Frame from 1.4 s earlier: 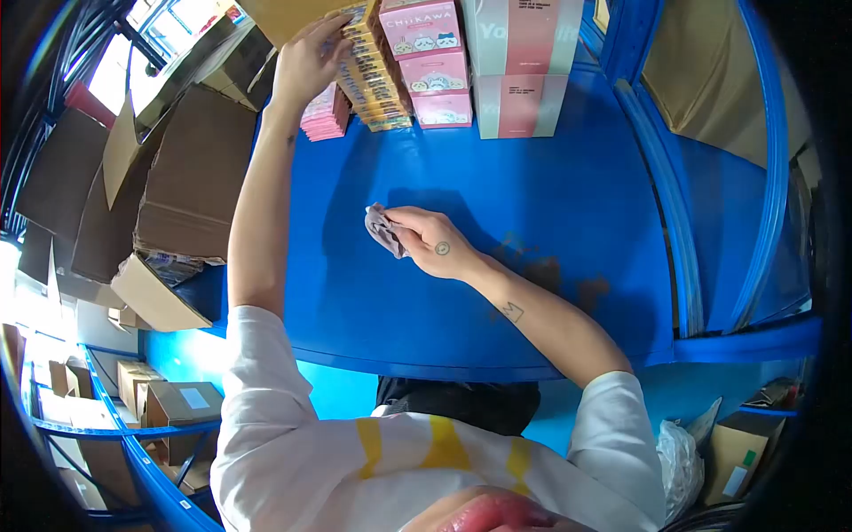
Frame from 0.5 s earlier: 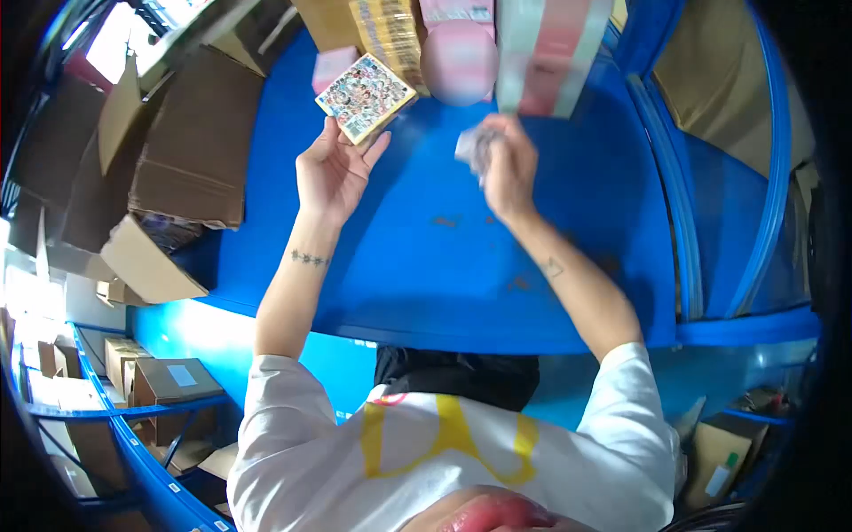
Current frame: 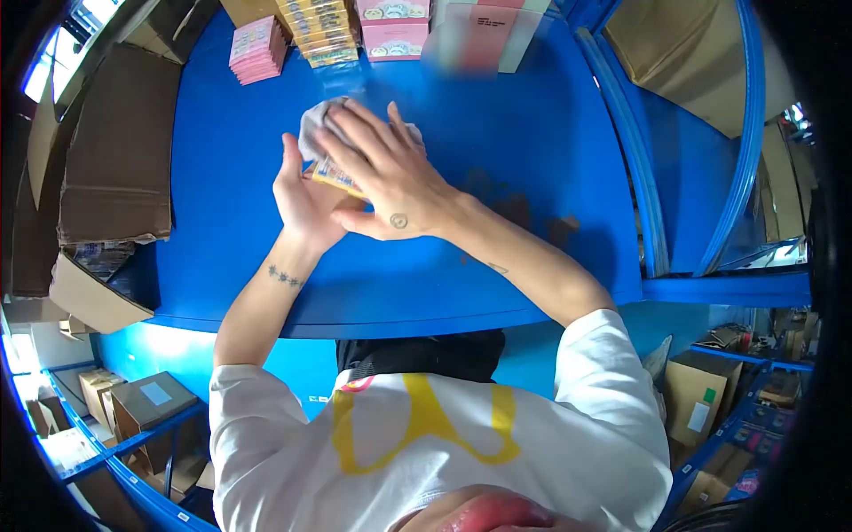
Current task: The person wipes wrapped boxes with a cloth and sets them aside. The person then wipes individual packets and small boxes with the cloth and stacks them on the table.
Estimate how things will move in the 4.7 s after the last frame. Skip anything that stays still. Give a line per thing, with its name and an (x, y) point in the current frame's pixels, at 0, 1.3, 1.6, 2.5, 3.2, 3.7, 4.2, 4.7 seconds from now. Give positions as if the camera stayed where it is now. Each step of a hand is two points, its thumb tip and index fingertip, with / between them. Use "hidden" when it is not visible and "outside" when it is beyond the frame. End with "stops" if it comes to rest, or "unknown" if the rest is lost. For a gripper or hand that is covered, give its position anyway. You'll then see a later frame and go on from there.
pale lilac cloth: (324, 125) (335, 118) (404, 99) (339, 126) (324, 158) (364, 175) (341, 230) (353, 222)
small yellow cartoon box: (339, 170) (331, 168) (317, 155) (338, 155) (334, 172) (315, 125) (291, 119) (242, 152)
left hand: (302, 138)/(351, 115) (284, 147)/(329, 115) (281, 137)/(337, 116) (295, 150)/(335, 136) (344, 174)/(344, 143) (301, 157)/(290, 128) (290, 154)/(273, 127) (266, 162)/(236, 152)
right hand: (343, 185)/(322, 139) (360, 149)/(339, 133) (417, 88)/(406, 64) (354, 180)/(318, 172) (368, 144)/(330, 131) (380, 143)/(362, 120) (346, 206)/(316, 198) (362, 206)/(334, 203)

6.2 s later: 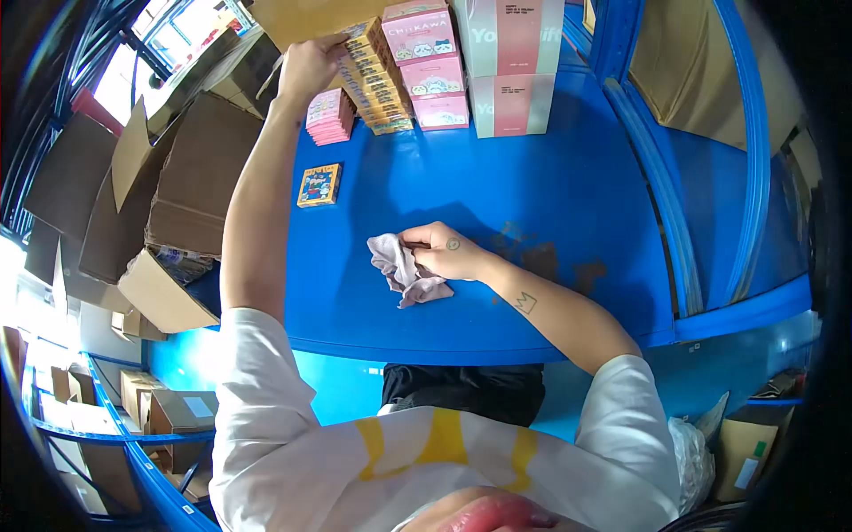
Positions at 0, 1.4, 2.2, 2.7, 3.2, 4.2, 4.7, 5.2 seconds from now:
pale lilac cloth: (403, 270) (380, 186) (357, 227) (386, 182) (399, 182) (367, 230) (441, 229) (407, 252)
small yellow cartoon box: (357, 32) (406, 220) (387, 194) (387, 204) (391, 217) (405, 230) (378, 203) (360, 198)
left hand: (339, 52)/(344, 38) (397, 224)/(400, 189) (371, 230)/(381, 201) (376, 204)/(390, 197) (381, 222)/(393, 202) (411, 254)/(408, 214) (368, 202)/(380, 192) (371, 210)/(343, 186)
right hand: (412, 255)/(384, 249) (400, 216)/(377, 191) (393, 233)/(362, 218) (416, 208)/(385, 189) (430, 195)/(400, 178) (400, 222)/(364, 223) (436, 201)/(407, 191) (413, 231)/(389, 217)

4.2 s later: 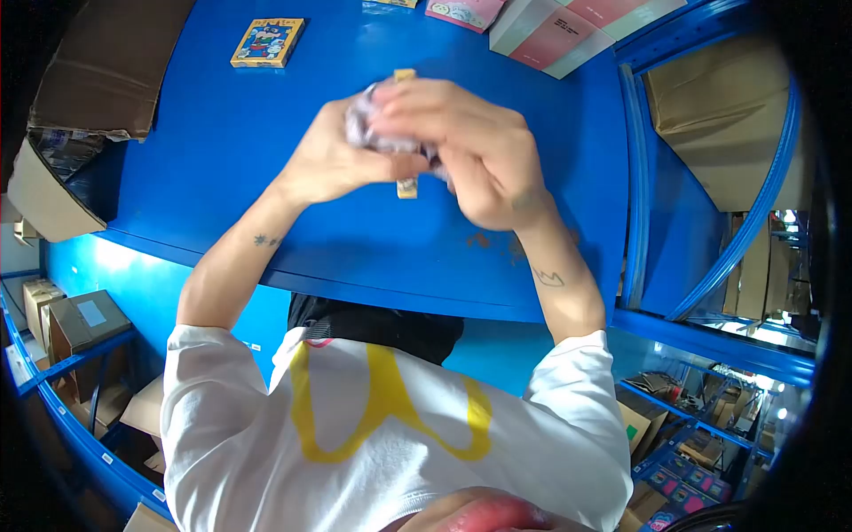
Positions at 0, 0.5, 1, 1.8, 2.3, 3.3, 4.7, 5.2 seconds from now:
pale lilac cloth: (375, 122) (444, 143) (384, 158) (388, 164) (388, 164) (388, 166) stops
small yellow cartoon box: (406, 133) (369, 83) (344, 68) (274, 35) (284, 33) (284, 35) (296, 30) (286, 28)
left hand: (411, 170)/(413, 111) (366, 78)/(371, 68) (356, 89)/(317, 46) (294, 26)/(264, 16) (312, 26)/(275, 17) (310, 42)/(283, 10) (262, 62)/(304, 6) (304, 24)/outside
right hand: (430, 127)/(381, 112) (450, 106)/(413, 79) (402, 133)/(371, 105) (402, 138)/(373, 126) (402, 139)/(372, 129) (399, 140)/(370, 130) stops

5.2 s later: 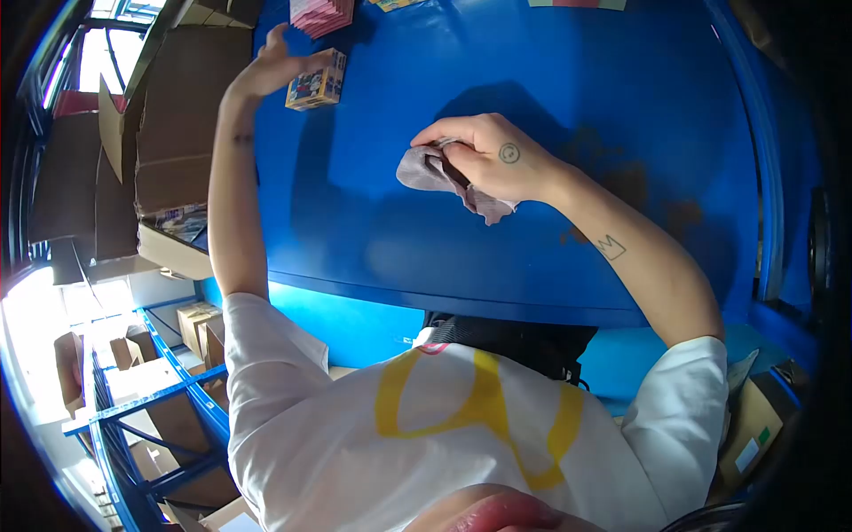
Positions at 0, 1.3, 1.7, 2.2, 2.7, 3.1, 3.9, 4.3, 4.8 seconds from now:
pale lilac cloth: (446, 176) (448, 181) (446, 180) (444, 180) (445, 182) (445, 181) (396, 85) (402, 125) (451, 52)
small yellow cartoon box: hidden outside outside outside outside outside (412, 147) (389, 110) (403, 115)
left hand: (330, 66)/(295, 21) outside outside outside outside outside (383, 95)/(447, 72) (345, 91)/(405, 55) (348, 84)/(418, 52)
right hand: (447, 150)/(417, 150) (444, 153)/(411, 150) (442, 153)/(411, 152) (439, 153)/(407, 151) (440, 151)/(409, 149) (446, 152)/(414, 152) (431, 161)/(394, 107) (435, 170)/(391, 144) (479, 83)/(441, 60)

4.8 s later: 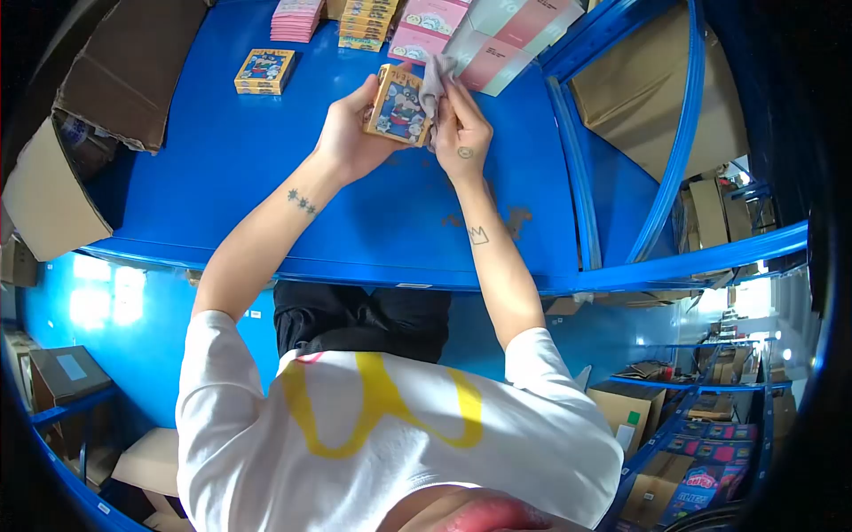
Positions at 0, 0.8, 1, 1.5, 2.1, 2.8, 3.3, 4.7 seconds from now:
pale lilac cloth: (433, 85) (438, 95) (391, 72) (360, 102) (402, 75) (387, 137) (352, 171) (350, 174)
small yellow cartoon box: (401, 105) (388, 95) (383, 91) (390, 79) (407, 109) (368, 69) (272, 49) (268, 68)
left hand: (374, 73)/(411, 77) (353, 71)/(382, 83) (358, 82)/(389, 83) (356, 82)/(389, 77) (410, 124)/(399, 85) (384, 102)/(335, 32) (282, 59)/(254, 41) (292, 68)/(273, 54)
right hand: (435, 108)/(428, 86) (448, 80)/(435, 70) (401, 94)/(400, 72) (382, 120)/(365, 100) (430, 92)/(420, 66) (388, 113)/(369, 95) (360, 145)/(337, 134) (353, 150)/(329, 141)

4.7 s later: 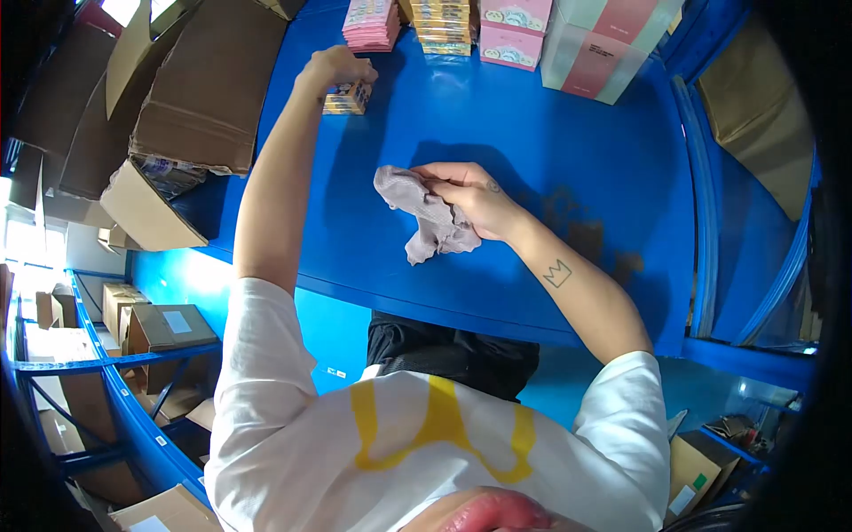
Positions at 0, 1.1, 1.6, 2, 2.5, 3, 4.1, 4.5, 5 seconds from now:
pale lilac cloth: (423, 213) (422, 217) (422, 218) (457, 162) (446, 77) (394, 153) (490, 104) (525, 108) (422, 139)
small yellow cartoon box: (346, 86) (328, 83) stops
small yellow cartoon box: hidden outside outside (383, 7) (439, 129) (430, 121) (456, 141) (456, 156) (435, 137)
left hand: (373, 83)/(353, 68) outside outside (349, 40)/(365, 22) (387, 111)/(441, 107) (399, 119)/(439, 110) (409, 117)/(458, 117) (426, 123)/(460, 141) (402, 127)/(437, 120)
right hand: (425, 186)/(400, 175) (422, 189)/(398, 176) (421, 189)/(398, 176) (474, 137)/(460, 118) (474, 118)/(471, 59) (416, 183)/(390, 155) (504, 115)/(491, 90) (543, 92)/(523, 68) (453, 159)/(422, 132)

